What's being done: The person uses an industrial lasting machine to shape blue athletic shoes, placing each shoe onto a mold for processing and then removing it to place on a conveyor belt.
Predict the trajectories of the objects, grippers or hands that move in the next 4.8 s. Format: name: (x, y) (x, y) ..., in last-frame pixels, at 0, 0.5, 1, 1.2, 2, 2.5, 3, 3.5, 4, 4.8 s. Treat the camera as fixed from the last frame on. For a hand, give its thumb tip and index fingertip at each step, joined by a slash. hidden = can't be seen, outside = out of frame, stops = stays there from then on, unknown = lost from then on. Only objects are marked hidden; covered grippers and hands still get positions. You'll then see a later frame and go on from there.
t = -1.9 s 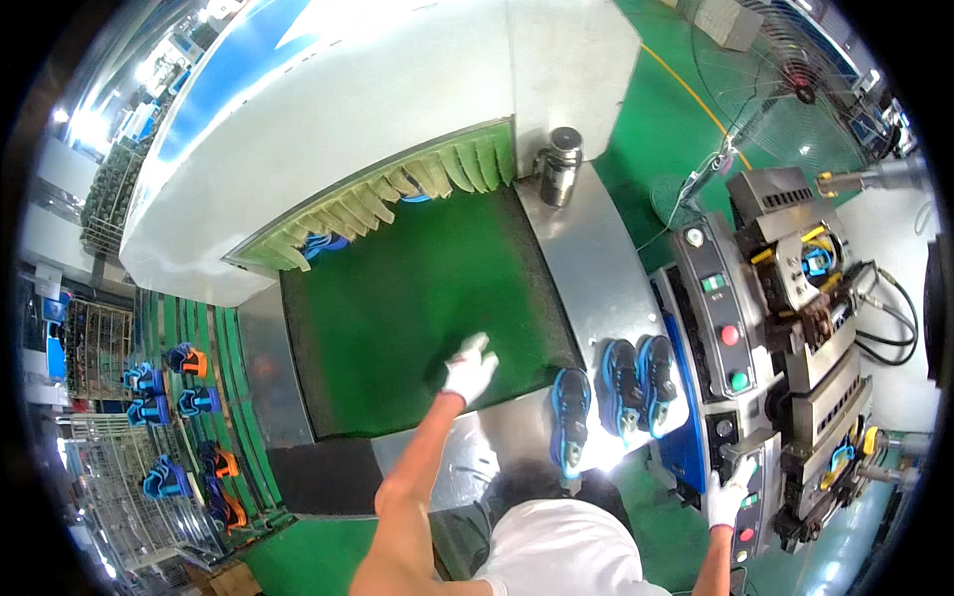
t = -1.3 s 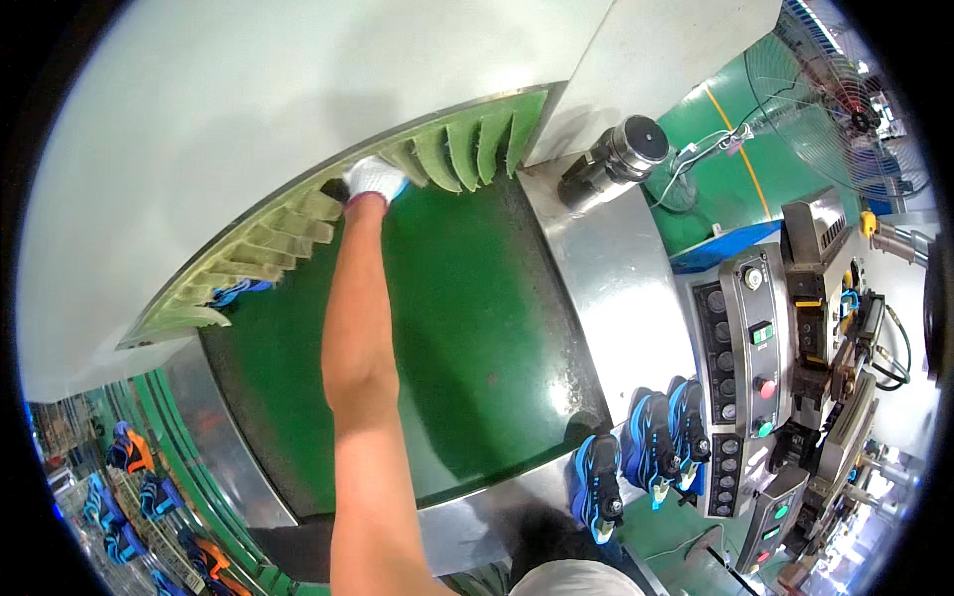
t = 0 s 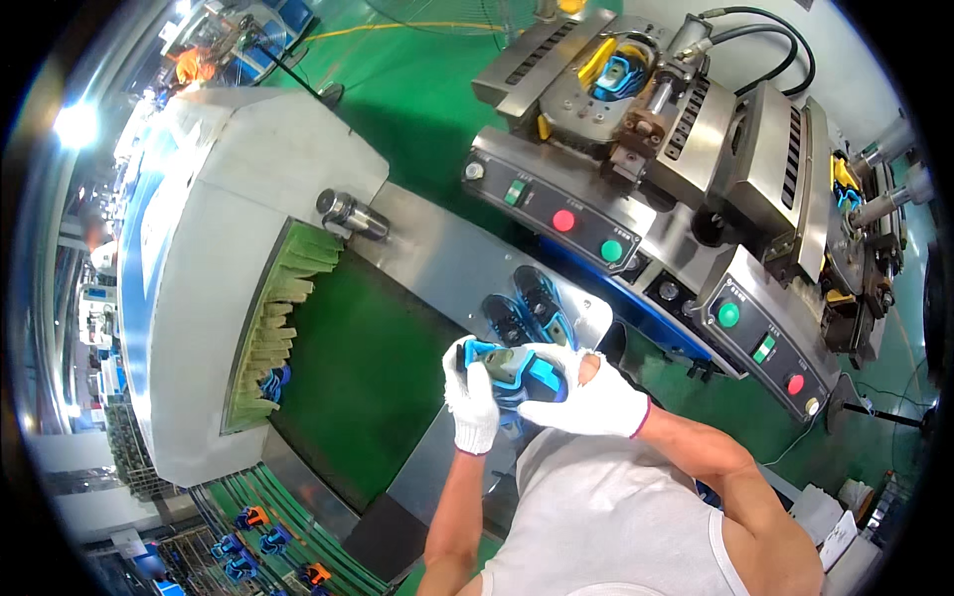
blue and black athletic shoe: (490, 394) (490, 394) (490, 394) (490, 394) (490, 394) (490, 394) (490, 394) (490, 394) (504, 393) (718, 584)
blue and black athletic shoe: (620, 74) (620, 74) (620, 74) (615, 77) (439, 242) (450, 416) (443, 427) (409, 450) (379, 444) outside
blue and black athletic shoe: (514, 377) (665, 275) (712, 216) (748, 242) (588, 27) (600, 79) (513, 113) (406, 195) (406, 195) hidden
left hand: (472, 364)/(472, 340) (617, 255)/(605, 247) (620, 64)/(603, 43) (623, 82)/(599, 59) (442, 275)/(408, 259) (462, 439)/(439, 450) (490, 425)/(459, 437) (469, 431)/(453, 424) (462, 434)/(447, 430) (707, 549)/(728, 520)
right hand: (527, 412)/(524, 356) (656, 333)/(633, 276) (701, 284)/(681, 268) (742, 307)/(723, 279) (601, 63)/(611, 59) (605, 93)/(613, 93) (596, 108)/(606, 80) (560, 344)/(548, 299) (531, 404)/(538, 376) (700, 595)/outside

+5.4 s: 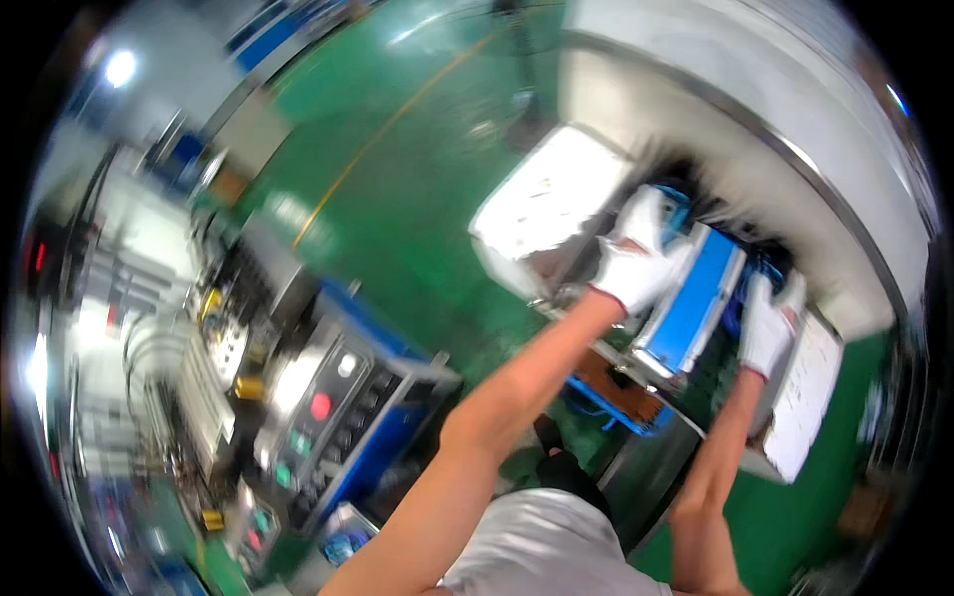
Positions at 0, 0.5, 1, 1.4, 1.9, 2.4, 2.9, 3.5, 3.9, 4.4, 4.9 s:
blue and black athletic shoe: (665, 213) outside hidden hidden hidden hidden hidden hidden hidden hidden hidden
blue and black athletic shoe: (234, 309) (234, 309) (234, 309) (234, 309) (234, 309) (234, 309) (234, 309) (274, 301) (230, 381) outside (384, 577)
blue and black athletic shoe: outside outside outside outside outside outside (289, 452) (345, 373) (250, 312) (281, 280) (259, 269)
left hand: (678, 255)/(649, 203) (399, 592)/(395, 594) outside outside outside (348, 592)/(337, 586) (246, 469)/(229, 458) (279, 299)/(261, 305) (242, 417)/(242, 410) outside (400, 555)/(408, 575)
right hand: (763, 280)/(795, 276) outside outside (393, 547)/(387, 535) (417, 561)/(411, 548) (376, 582)/(362, 576) (321, 458)/(318, 439) (387, 411)/(378, 388) (267, 315)/(286, 301) (279, 281)/(291, 271) (324, 432)/(289, 413)

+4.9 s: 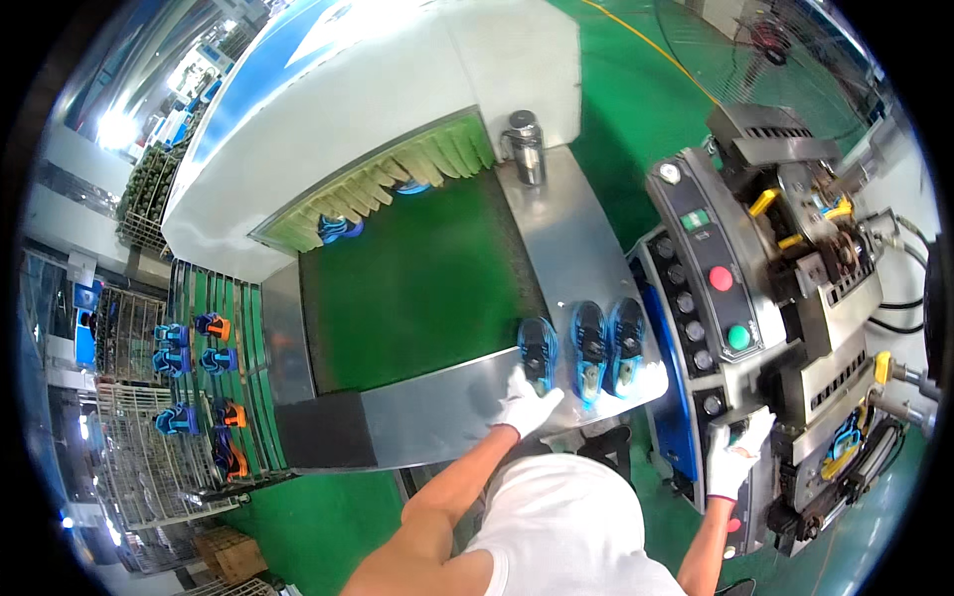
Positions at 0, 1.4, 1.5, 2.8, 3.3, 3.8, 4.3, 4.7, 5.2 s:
blue and black athletic shoe: (835, 209) (835, 209) (835, 209) (796, 215) (764, 203) (467, 371) (475, 377) (487, 370) (432, 397)
blue and black athletic shoe: (410, 188) (441, 252) (444, 263) (848, 413) (863, 261) (782, 219) (796, 232) (785, 209) (785, 209)
left hand: (556, 393)/(519, 364) (443, 280)/(427, 259) (444, 289)/(429, 267) (792, 223)/(788, 183) (724, 219)/(712, 167) (465, 381)/(431, 370) (500, 390)/(464, 389) (510, 395)/(484, 381) (441, 410)/(436, 413)
right hand: (730, 435)/(769, 414) (596, 465)/(622, 453) (590, 457)/(615, 441) (790, 472)/(790, 435) (819, 296)/(816, 291) (780, 224)/(782, 227) (797, 209)/(793, 214) (699, 354)/(721, 308) (558, 384)/(578, 347)

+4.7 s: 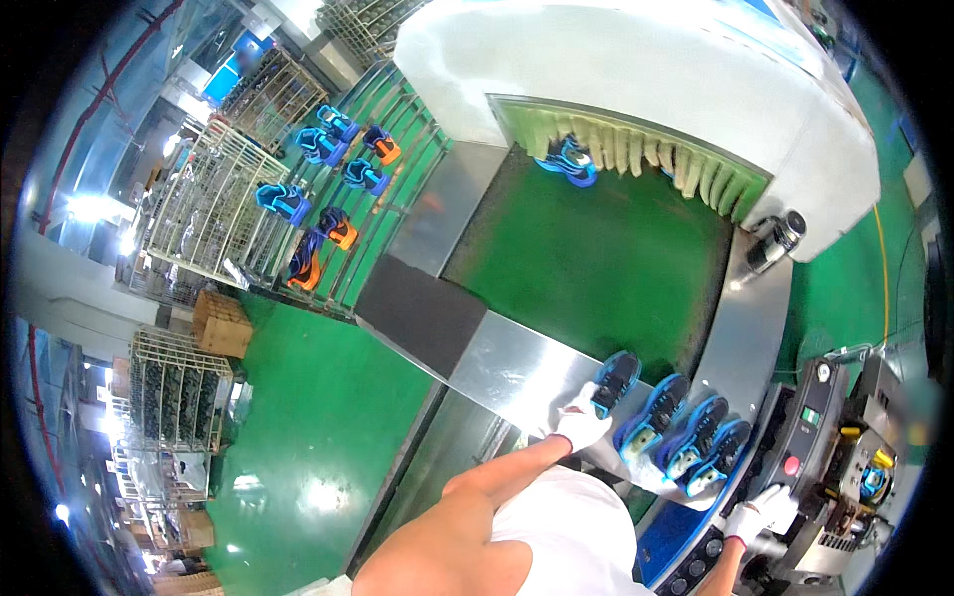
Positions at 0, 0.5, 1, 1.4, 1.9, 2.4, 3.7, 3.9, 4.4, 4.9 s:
blue and black athletic shoe: (653, 416) (653, 418) (659, 444) outside outside hidden hidden hidden hidden outside
blue and black athletic shoe: (613, 384) (546, 361) (616, 376) (611, 592) outside outside stops
blue and black athletic shoe: (568, 162) (568, 162) (568, 162) hidden hidden hidden (568, 180) (560, 206) (633, 412) outside
left hand: (609, 417)/(598, 388) (550, 384)/(536, 379) (592, 395)/(578, 382) (592, 553)/(617, 531) outside outside (574, 171)/(568, 163) (569, 204)/(565, 195) (640, 437)/(649, 431) outside/(767, 594)
right hand: (744, 506)/(784, 489) (646, 439)/(685, 426) (646, 458)/(662, 468) outside outside outside (625, 524)/(631, 529) (645, 485)/(655, 479) (615, 435)/(632, 426) outside

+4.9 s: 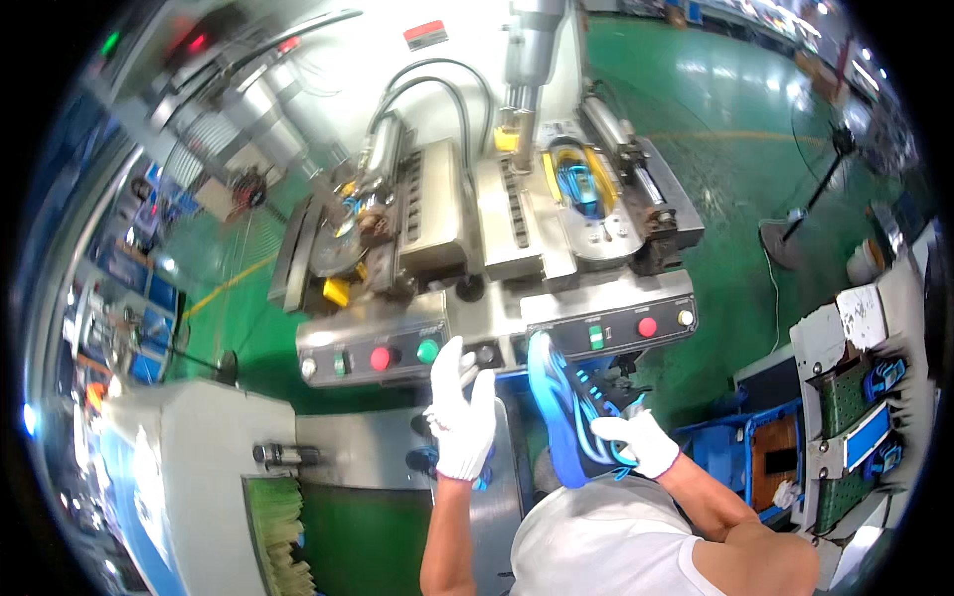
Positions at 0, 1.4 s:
blue and black athletic shoe: (578, 185) (478, 428)
blue and black athletic shoe: (578, 417) (571, 191)
left hand: (489, 375)/(462, 339) (467, 479)/(449, 461)
right hand: (594, 427)/(592, 416) (572, 184)/(578, 182)

